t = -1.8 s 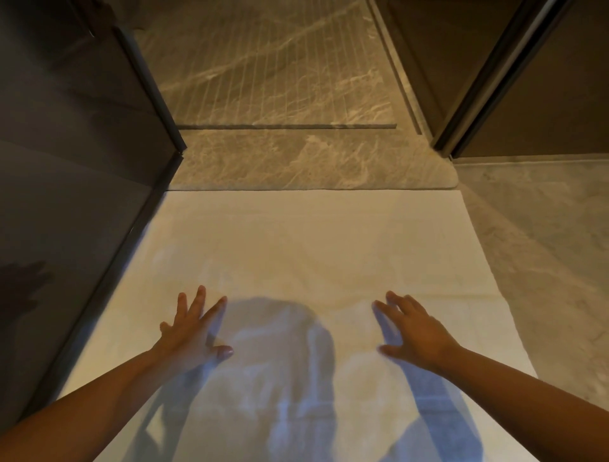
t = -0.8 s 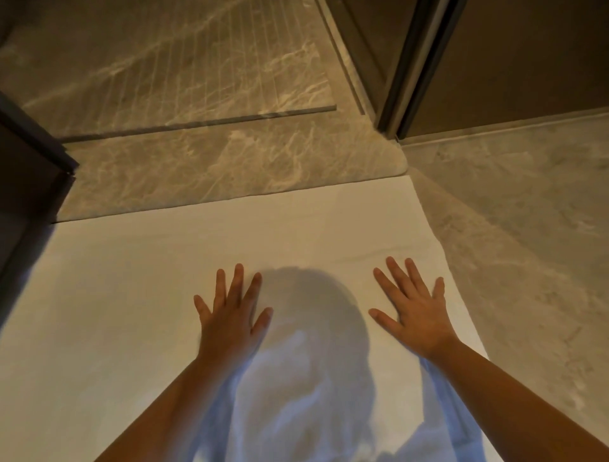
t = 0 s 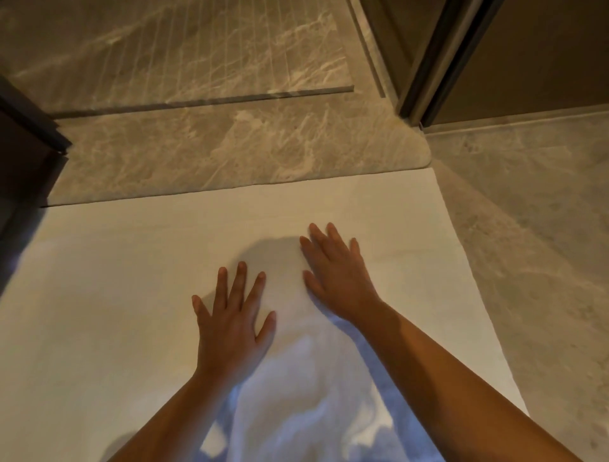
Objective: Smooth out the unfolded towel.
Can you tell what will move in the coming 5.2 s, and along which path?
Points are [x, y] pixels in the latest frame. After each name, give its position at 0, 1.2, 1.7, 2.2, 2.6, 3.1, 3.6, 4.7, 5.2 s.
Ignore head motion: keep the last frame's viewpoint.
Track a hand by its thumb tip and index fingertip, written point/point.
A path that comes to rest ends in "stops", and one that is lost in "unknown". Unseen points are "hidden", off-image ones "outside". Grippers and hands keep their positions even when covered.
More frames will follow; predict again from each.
white towel: [245, 319] [244, 325] [230, 352] [229, 351] [228, 353] [223, 352] [237, 346] [220, 348] [235, 326]
left hand: [272, 310]/[261, 276] [272, 314]/[261, 277] [292, 415]/[289, 380] [272, 439]/[264, 401] outside/[307, 429] outside/[324, 447] outside/[316, 422] [142, 330]/[130, 296] [172, 283]/[170, 250]
right hand: [304, 270]/[303, 236] [378, 335]/[373, 306] [318, 411]/[313, 366] [410, 360]/[416, 323] [343, 454]/[339, 412] outside/[446, 435] [323, 431]/[332, 388] [176, 324]/[169, 277] [189, 320]/[200, 286]

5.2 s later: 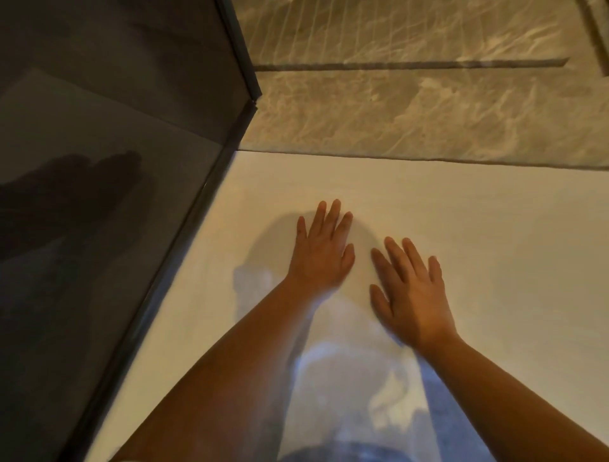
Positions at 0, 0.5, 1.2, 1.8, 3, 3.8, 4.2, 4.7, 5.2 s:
white towel: [414, 300] [407, 294] [419, 308] [423, 322] [389, 331] [394, 313] [400, 322] [413, 333] [410, 332]
left hand: [347, 244]/[347, 211] [244, 212]/[239, 189] [302, 318]/[306, 281] [413, 388]/[400, 343] [211, 392]/[188, 362] [231, 268]/[223, 242] [239, 328]/[222, 299] [391, 399]/[377, 350] [461, 397]/[448, 341]
right hand: [374, 282]/[376, 252] [373, 283]/[377, 255] [370, 282]/[373, 246] [415, 367]/[406, 336] [336, 375]/[328, 334] [322, 331]/[327, 290] [326, 327]/[329, 288] [418, 392]/[408, 335] [556, 433]/[546, 359]

